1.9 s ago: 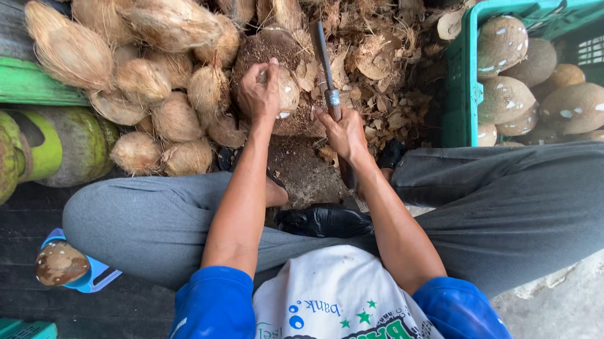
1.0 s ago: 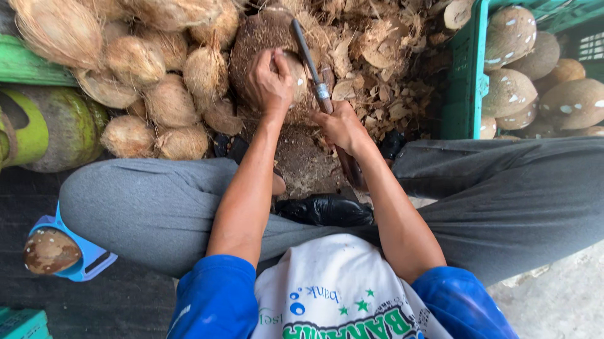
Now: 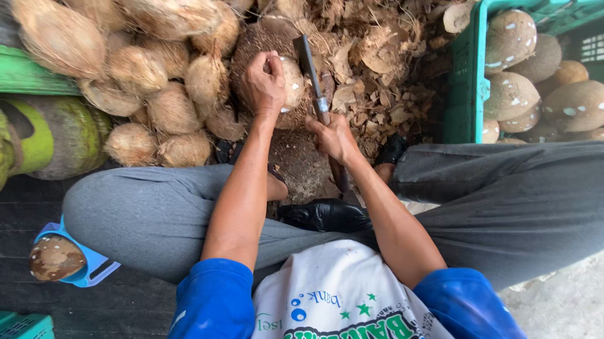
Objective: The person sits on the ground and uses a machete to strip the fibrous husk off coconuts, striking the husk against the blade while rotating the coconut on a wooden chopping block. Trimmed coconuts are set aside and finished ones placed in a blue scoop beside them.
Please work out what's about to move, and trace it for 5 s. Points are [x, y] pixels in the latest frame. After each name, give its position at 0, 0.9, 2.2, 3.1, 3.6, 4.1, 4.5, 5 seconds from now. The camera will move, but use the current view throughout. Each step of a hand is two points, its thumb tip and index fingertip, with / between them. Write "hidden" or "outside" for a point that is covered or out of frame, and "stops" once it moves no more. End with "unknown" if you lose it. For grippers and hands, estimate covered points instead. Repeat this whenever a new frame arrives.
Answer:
machete with wooden handle: [322, 105] [319, 103] [317, 107] [331, 83] [333, 84] [347, 133] stops
light tan shelled coconut: [281, 83] [274, 81] [272, 84] [271, 81] [277, 84] [303, 82] [340, 66] [346, 74]
brown shelled coconut with white spots: [57, 258] [57, 258] [57, 258] [57, 258] [57, 258] [57, 258] [57, 258] [70, 254]
left hand: [272, 54]/[276, 64] [273, 52]/[267, 67] [266, 59]/[266, 62] [285, 81]/[259, 58] [288, 78]/[255, 63] [277, 86]/[267, 83] [3, 222]/outside [81, 242]/[45, 252]
right hand: [304, 121]/[311, 132] [307, 117]/[315, 128] [313, 121]/[312, 121] [323, 109]/[342, 77] [313, 96]/[332, 65] [291, 112]/[332, 51] [328, 98]/[372, 44] [330, 106]/[380, 48]

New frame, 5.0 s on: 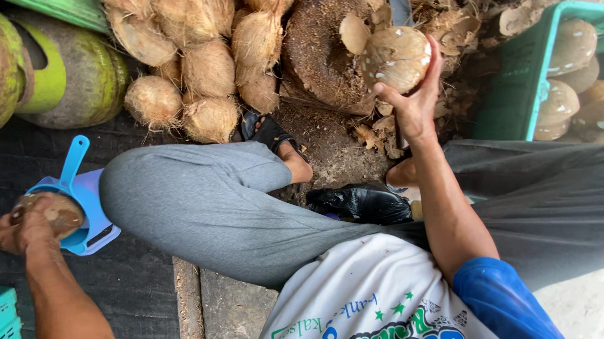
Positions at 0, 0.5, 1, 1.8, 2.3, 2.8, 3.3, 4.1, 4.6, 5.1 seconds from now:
machete with wooden handle: [400, 104] [400, 104] [400, 104] [400, 104] [400, 104] [400, 104] [400, 104] [400, 104] [408, 64] [410, 54]
light tan shelled coconut: [395, 59] [402, 40] [431, 43] [392, 43] [377, 46] outside [47, 212] [53, 220] stops
brown shelled coconut with white spots: [49, 216] [47, 73] [431, 7] [296, 54] [332, 52] [332, 52] [332, 52] [332, 52] [323, 48] [256, 22]
left hand: [60, 205]/[14, 211] [64, 67]/outside [433, 26]/outside [299, 35]/[265, 13] [354, 42]/[358, 23] outside [92, 206]/[20, 205] [17, 177]/outside [332, 41]/outside [258, 9]/[205, 9]
right hand: [375, 89]/[433, 39] [374, 71]/[439, 22] [394, 58]/[462, 32] [358, 74]/[422, 18] [360, 95]/[408, 8] [438, 48]/outside [460, 53]/[473, 19] [380, 88]/[405, 60] [367, 87]/[384, 62] [343, 96]/[346, 81]

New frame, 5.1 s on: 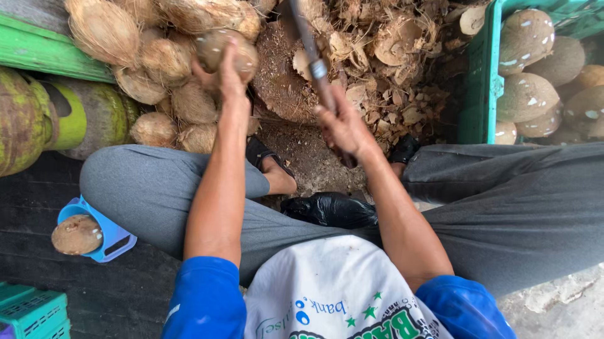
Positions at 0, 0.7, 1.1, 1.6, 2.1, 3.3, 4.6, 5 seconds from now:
machete with wooden handle: [319, 73] [388, 70] [348, 85] [341, 82] [336, 80] [349, 65] [341, 73] [339, 81]
brown shelled coconut with white spots: [227, 58] [299, 69] [298, 67] [291, 70] [296, 74] [300, 76] [297, 78] [293, 77]
left hand: [237, 47]/[198, 53] [311, 90]/[307, 41] [312, 89]/[279, 41] [284, 46]/[273, 46] [292, 53]/[282, 52] [299, 64]/[291, 55] [295, 57]/[281, 57] [291, 55]/[279, 55]
right hand: [319, 111]/[323, 97] [386, 85]/[399, 76] [340, 106]/[347, 102] [326, 109]/[335, 118] [322, 113]/[329, 120] [332, 105]/[334, 114] [323, 113]/[333, 128] [323, 114]/[334, 130]

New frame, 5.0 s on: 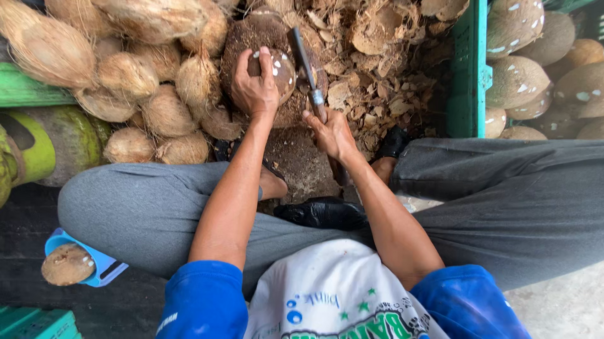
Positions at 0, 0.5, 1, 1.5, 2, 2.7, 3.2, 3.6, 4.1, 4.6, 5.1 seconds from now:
machete with wooden handle: [316, 98] [331, 78] [311, 100] [314, 99] [327, 96] [315, 104] [311, 102] [308, 103] [320, 98] [324, 95] [338, 87]
left hand: [265, 50]/[253, 49] [262, 65]/[246, 57] [256, 44]/[248, 53] [267, 47]/[255, 51] [276, 57]/[259, 52] [270, 58]/[253, 52] [254, 51]/[257, 52] [262, 52]/[258, 54] [267, 57]/[260, 52] stops
right hand: [306, 111]/[320, 127] [317, 95]/[327, 109] [300, 112]/[315, 126] [305, 112]/[314, 124] [310, 110]/[313, 122] [305, 119]/[312, 131] [304, 113]/[312, 127] [306, 118]/[308, 124] [311, 114]/[320, 126] [312, 110]/[326, 125] [324, 104]/[332, 119]

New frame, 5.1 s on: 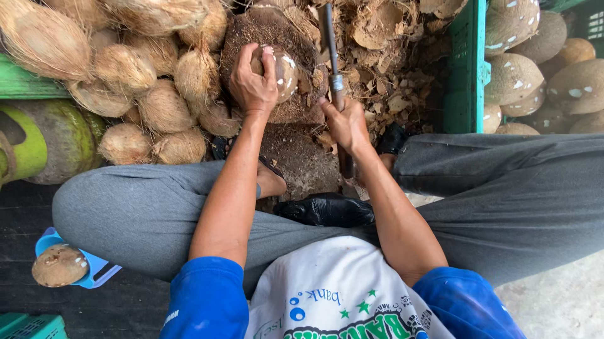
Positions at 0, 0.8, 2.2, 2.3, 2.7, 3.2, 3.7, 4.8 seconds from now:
machete with wooden handle: [337, 84] [323, 82] [331, 76] [323, 82] [325, 84] [313, 89] [321, 84] [325, 92]
left hand: [267, 50]/[257, 46] [266, 43]/[249, 42] [257, 39]/[257, 53] [254, 40]/[253, 54] [279, 75]/[250, 46] [251, 50]/[253, 51] [248, 48]/[253, 48] [260, 49]/[258, 50]
right hand: [323, 100]/[331, 116] [310, 101]/[323, 116] [315, 94]/[330, 111] [311, 100]/[325, 116] [309, 100]/[312, 114] [300, 106]/[315, 122] [310, 107]/[319, 119] [316, 113]/[319, 120]

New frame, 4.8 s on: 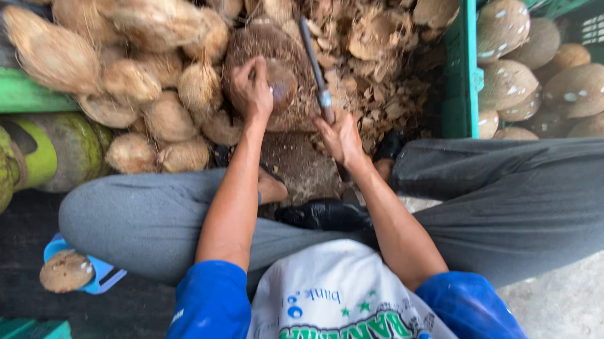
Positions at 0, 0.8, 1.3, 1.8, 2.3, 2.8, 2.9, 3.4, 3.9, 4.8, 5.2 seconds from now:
machete with wooden handle: [325, 100] [315, 104] [320, 92] [308, 109] [305, 107] [315, 96] [311, 98] [308, 101] [312, 101] [325, 112] [333, 150]
brown shelled coconut with white spots: [271, 86] [269, 84] [266, 84] [258, 89] [261, 93] [268, 92] [271, 93] [309, 46] hidden hidden hidden
left hand: [261, 59]/[259, 61] [264, 59]/[264, 60] [245, 60]/[257, 73] [237, 65]/[241, 78] [243, 65]/[257, 74] [258, 62]/[263, 78] [271, 66]/[266, 76] [308, 18]/[295, 21] [553, 36]/[510, 4] [228, 1]/outside [257, 2]/outside
right hand: [316, 121]/[319, 127] [306, 120]/[315, 130] [306, 109]/[321, 124] [301, 124]/[306, 134] [307, 127]/[305, 129] [313, 118]/[320, 122] [312, 119]/[318, 121] [308, 120]/[312, 122] [308, 117]/[317, 123] [323, 129]/[324, 129] [326, 158]/[334, 162]

